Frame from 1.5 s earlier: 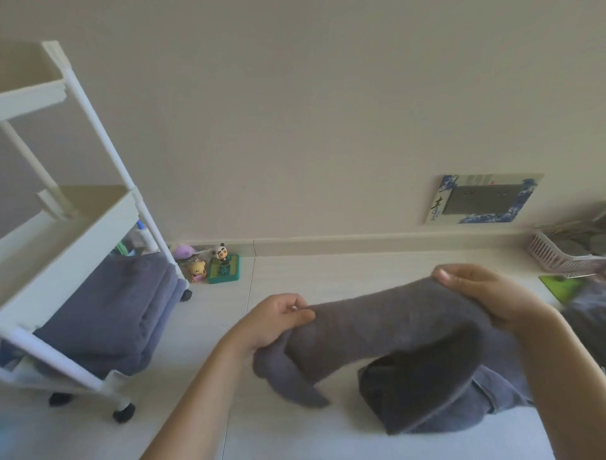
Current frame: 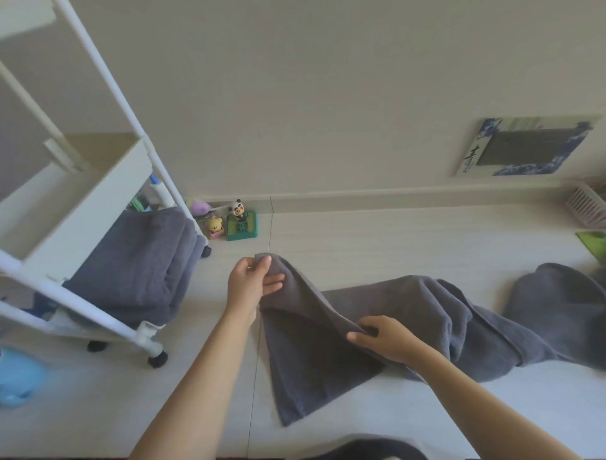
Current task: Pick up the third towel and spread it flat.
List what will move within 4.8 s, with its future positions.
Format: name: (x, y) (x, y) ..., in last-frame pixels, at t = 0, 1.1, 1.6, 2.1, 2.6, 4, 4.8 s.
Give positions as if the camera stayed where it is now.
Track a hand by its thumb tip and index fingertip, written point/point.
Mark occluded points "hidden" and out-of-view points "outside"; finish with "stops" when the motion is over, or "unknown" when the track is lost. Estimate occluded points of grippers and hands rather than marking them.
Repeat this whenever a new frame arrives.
gray-purple towel: (407, 322) (347, 294) (370, 311) (340, 319) (355, 321) (383, 292) (386, 289)
left hand: (266, 257)/(263, 264) (262, 242)/(260, 235) (280, 317)/(270, 301) (268, 327)/(258, 316) (291, 336)/(275, 319) (323, 292)/(307, 278) (370, 289)/(370, 294)
right hand: (345, 333)/(358, 340) (333, 236)/(329, 232) (310, 304)/(318, 299) (319, 341)/(328, 308) (353, 312)/(353, 311) (394, 250)/(390, 245) (446, 273)/(448, 284)

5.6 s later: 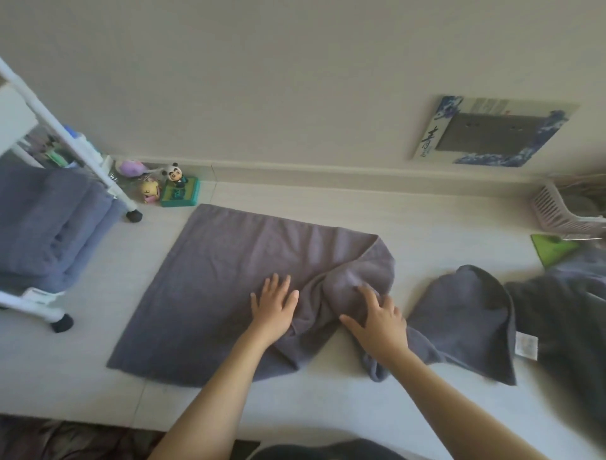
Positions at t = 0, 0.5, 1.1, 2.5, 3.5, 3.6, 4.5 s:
gray-purple towel: (327, 294) (301, 285) (288, 288) (317, 287) (312, 271) (317, 273) (334, 300)
left hand: (294, 288)/(285, 273) (230, 294)/(218, 274) (277, 292)/(282, 267) (365, 224)/(348, 228) (368, 300)/(365, 293) (373, 304)/(367, 297) (428, 218)/(428, 228)
right hand: (343, 314)/(360, 286) (385, 278)/(373, 279) (360, 313)/(391, 305) (444, 284)/(432, 301) (437, 352)/(450, 366) (465, 345)/(466, 364) (426, 309)/(433, 322)

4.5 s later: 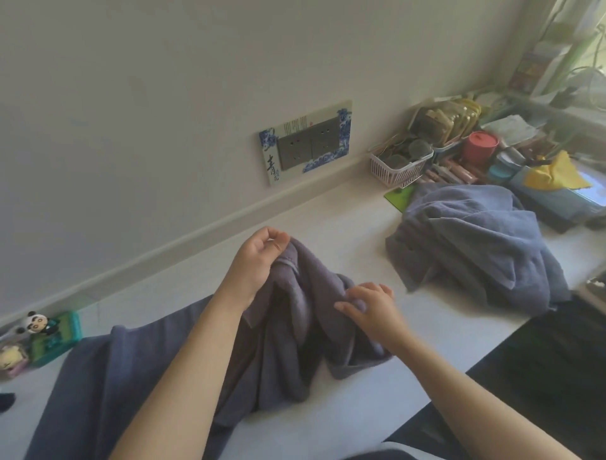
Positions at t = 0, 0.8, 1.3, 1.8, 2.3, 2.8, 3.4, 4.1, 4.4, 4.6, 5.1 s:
gray-purple towel: (256, 346) (347, 310) (357, 293) (418, 270) (511, 207) (477, 238) (263, 366) (268, 375) (265, 369) (267, 362) (228, 364)
left hand: (287, 234)/(290, 242) (390, 230)/(387, 232) (458, 279)/(447, 280) (445, 163)/(440, 166) (538, 41)/(516, 48) (458, 85)/(458, 97) (184, 192)/(207, 200) (138, 339)/(137, 324) (145, 335)/(140, 337) (130, 327)/(136, 341) (110, 342)/(104, 332)
right hand: (333, 301)/(345, 306) (446, 238)/(448, 229) (465, 256)/(470, 253) (486, 255)/(476, 260) outside (586, 119)/(568, 132) (257, 267)/(258, 288) (133, 425)/(147, 430) (141, 409)/(146, 417) (169, 350)/(167, 345) (159, 304)/(179, 320)

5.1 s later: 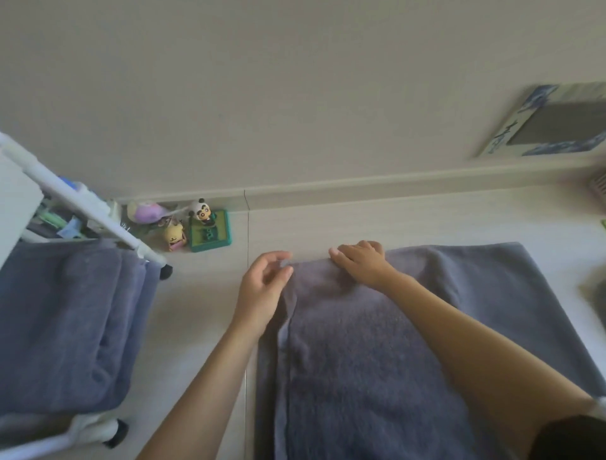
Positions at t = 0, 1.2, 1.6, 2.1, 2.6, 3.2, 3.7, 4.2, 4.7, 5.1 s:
gray-purple towel: (407, 351) (401, 355) (406, 355) (410, 350) (410, 338) (414, 330) (411, 335) (422, 338) (426, 348) (420, 351)
left hand: (287, 270)/(289, 259) (276, 264)/(272, 265) (305, 265)/(302, 258) (349, 271)/(324, 248) (362, 270)/(341, 246) (397, 272)/(370, 247) (418, 282)/(395, 254) (351, 334)/(333, 323) (271, 381)/(269, 398) (252, 407)/(250, 421)
right hand: (330, 248)/(340, 271) (361, 257)/(371, 262) (362, 255)/(372, 261) (416, 264)/(443, 263) (472, 263)/(495, 262) (469, 241)/(482, 218) (464, 274)/(466, 253) (428, 322)/(426, 320) (374, 327)/(376, 304) (368, 336)/(377, 303)

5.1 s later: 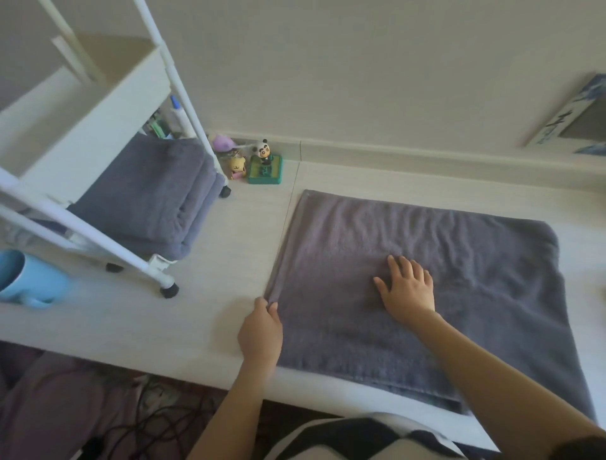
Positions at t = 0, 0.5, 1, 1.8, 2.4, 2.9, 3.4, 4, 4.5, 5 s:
gray-purple towel: (421, 294) (422, 292) (420, 291) (404, 299) (401, 288) (384, 287) (389, 279) (396, 285) (391, 282) (397, 282)
left hand: (270, 301)/(266, 312) (268, 304)/(264, 311) (272, 306)/(262, 294) (363, 310)/(350, 280) (428, 308)/(418, 282) (425, 305)/(416, 280) (408, 300)/(399, 270) (434, 318)/(426, 286) (471, 354)/(469, 322) (477, 320)/(471, 285)
right hand: (377, 276)/(393, 254) (375, 279)/(393, 254) (376, 283)/(390, 260) (452, 337)/(467, 317) (537, 348)/(541, 352) (448, 345)/(465, 358) (559, 384)/(565, 401) (591, 381)/(566, 405) (564, 392)/(568, 404) (521, 339)/(535, 319)

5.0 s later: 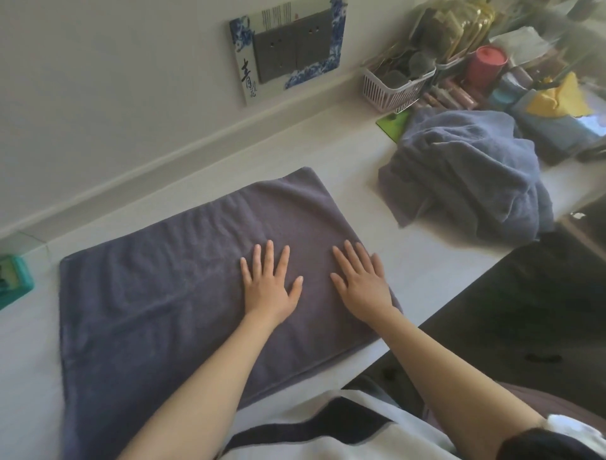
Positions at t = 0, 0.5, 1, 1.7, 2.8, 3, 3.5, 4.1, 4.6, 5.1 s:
gray-purple towel: (218, 299) (224, 291) (233, 283) (234, 294) (222, 283) (217, 289) (215, 290) (256, 321) (294, 278) (292, 274)
left hand: (299, 278)/(284, 248) (283, 248)/(267, 230) (274, 220)/(257, 200) (222, 293)/(203, 274) (142, 377)/(161, 352) (140, 381)/(154, 373) (154, 403)/(163, 381) (218, 394)/(194, 393) (254, 276)/(242, 265) (236, 270)/(222, 265)
right hand: (332, 269)/(335, 243) (313, 218)/(317, 197) (301, 182)/(305, 164) (254, 269)/(253, 245) (189, 312)/(212, 295) (147, 421)/(170, 392) (163, 401)/(169, 396) (305, 402)/(323, 384) (332, 279)/(345, 283) (331, 271)/(341, 269)

